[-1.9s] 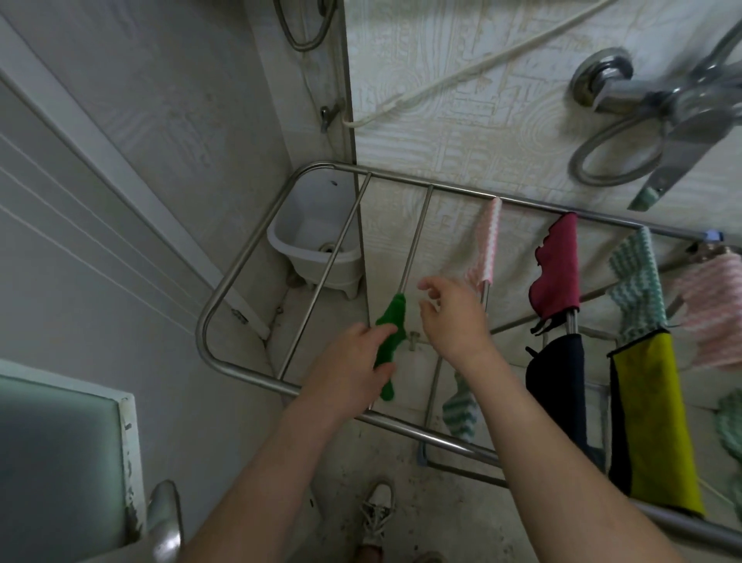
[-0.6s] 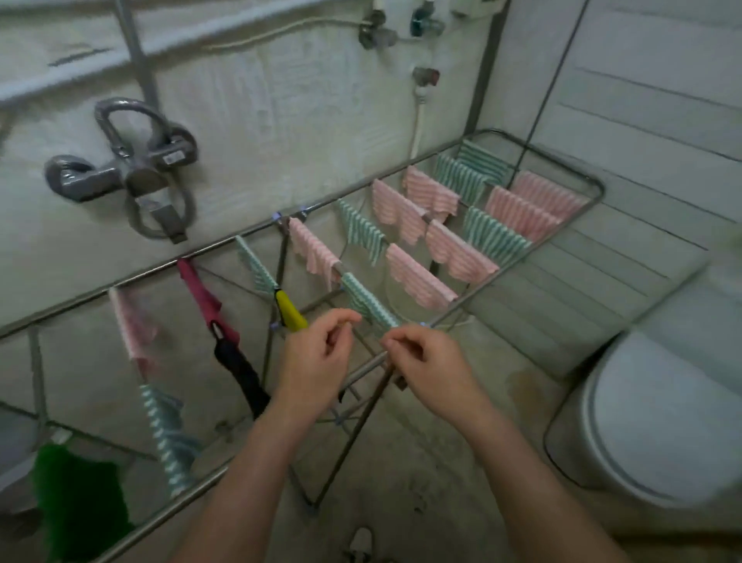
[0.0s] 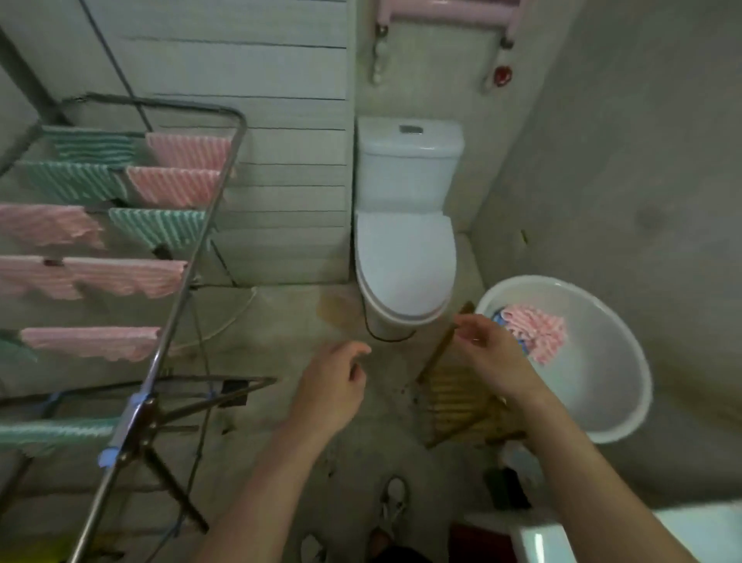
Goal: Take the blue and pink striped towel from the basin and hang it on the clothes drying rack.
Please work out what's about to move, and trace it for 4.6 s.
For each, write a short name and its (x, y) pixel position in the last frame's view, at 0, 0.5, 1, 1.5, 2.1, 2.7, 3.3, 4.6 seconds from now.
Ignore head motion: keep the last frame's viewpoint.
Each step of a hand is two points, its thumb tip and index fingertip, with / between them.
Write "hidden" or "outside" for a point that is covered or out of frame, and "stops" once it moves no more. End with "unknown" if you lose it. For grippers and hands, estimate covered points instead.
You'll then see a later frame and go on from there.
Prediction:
blue and white striped towel: (506, 325) (506, 325) (513, 330) (519, 307) (490, 329) (353, 360) outside hidden
pink and white striped towel: (529, 329) (529, 329) (525, 322) (545, 322) (528, 300) (402, 295) (14, 461) outside
left hand: (357, 364)/(370, 345) (498, 343)/(504, 341) (504, 346)/(504, 336) (505, 289)/(518, 278) (519, 299)/(524, 299) (395, 302)/(386, 297) outside unknown
right hand: (452, 339)/(449, 324) (539, 358)/(537, 339) (532, 348)/(540, 344) (560, 322)/(568, 322) (539, 282)/(541, 285) (429, 234)/(424, 250) (65, 420)/(76, 409) unknown

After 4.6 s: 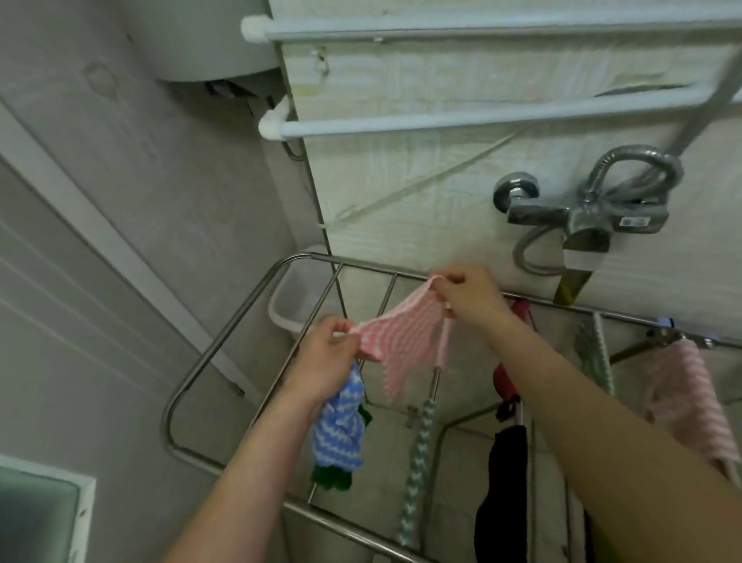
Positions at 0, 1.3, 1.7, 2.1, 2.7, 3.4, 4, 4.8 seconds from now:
blue and white striped towel: (340, 424) (334, 409) (329, 401) (292, 341) (282, 332) (241, 388) (264, 410) (261, 410)
pink and white striped towel: (402, 333) (381, 324) (374, 319) stops
left hand: (360, 332)/(364, 335) (369, 334)/(362, 339) (365, 334)/(360, 337) (300, 291)/(306, 291) (248, 345)/(277, 328) (223, 423)/(224, 392) (254, 414)/(252, 397) (278, 404)/(284, 398)
right hand: (438, 280)/(425, 278) (389, 278)/(391, 278) (384, 287)/(384, 291) (314, 328)/(305, 336) (317, 278)/(318, 300) (265, 335)/(281, 349) (272, 371)/(277, 356) (342, 377)/(336, 380)

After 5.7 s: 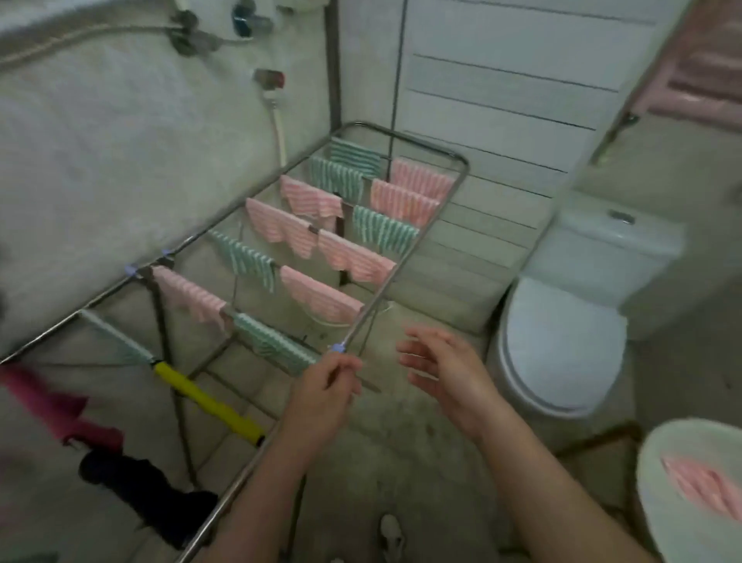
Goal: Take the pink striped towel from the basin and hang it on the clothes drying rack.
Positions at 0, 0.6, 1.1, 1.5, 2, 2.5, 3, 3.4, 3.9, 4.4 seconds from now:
pink and white striped towel: (705, 485) (705, 485) (705, 485) outside (724, 455) (552, 307) (403, 305) (270, 259) (17, 406) outside
left hand: (345, 372)/(365, 371) (665, 483)/(685, 475) (707, 509)/(717, 491) outside outside (613, 323)/(623, 312) (409, 287)/(410, 280) (239, 279)/(229, 271) outside outside
right hand: (413, 333)/(402, 331) outside (736, 514)/outside outside/(739, 492) outside (591, 289)/(574, 303) (427, 219)/(424, 215) (306, 207)/(296, 201) (3, 300)/(64, 301) outside

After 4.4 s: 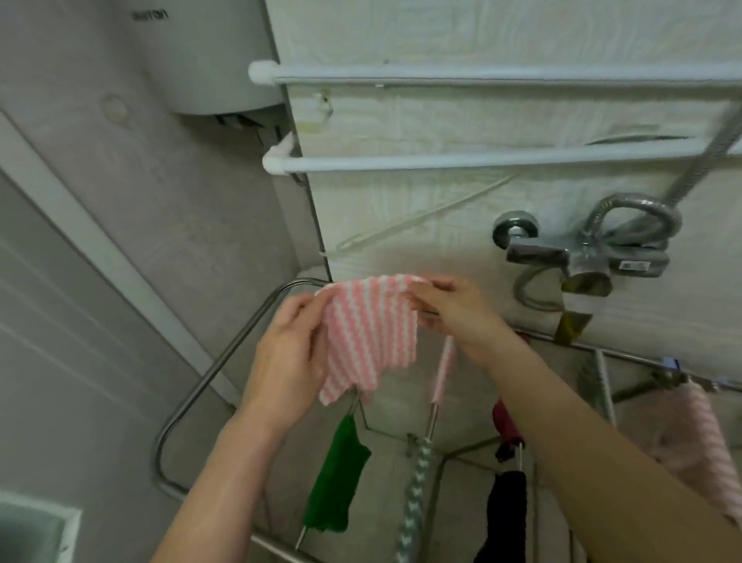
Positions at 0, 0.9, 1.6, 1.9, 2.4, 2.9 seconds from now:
blue and white striped towel: (266, 436) (266, 436) (266, 436) (255, 449) (277, 379) (277, 379)
pink and white striped towel: (368, 333) (314, 336) (327, 333) (320, 331) stops
left hand: (320, 327)/(334, 286) (287, 346)/(279, 323) (299, 351)/(297, 342) (284, 381)/(277, 390) (325, 406)/(314, 404) (346, 441)/(340, 434)
right hand: (408, 284)/(401, 287) (335, 293)/(335, 286) (340, 297)/(344, 301) (363, 344)/(377, 323) (371, 359)/(376, 358) (401, 456)/(409, 455)

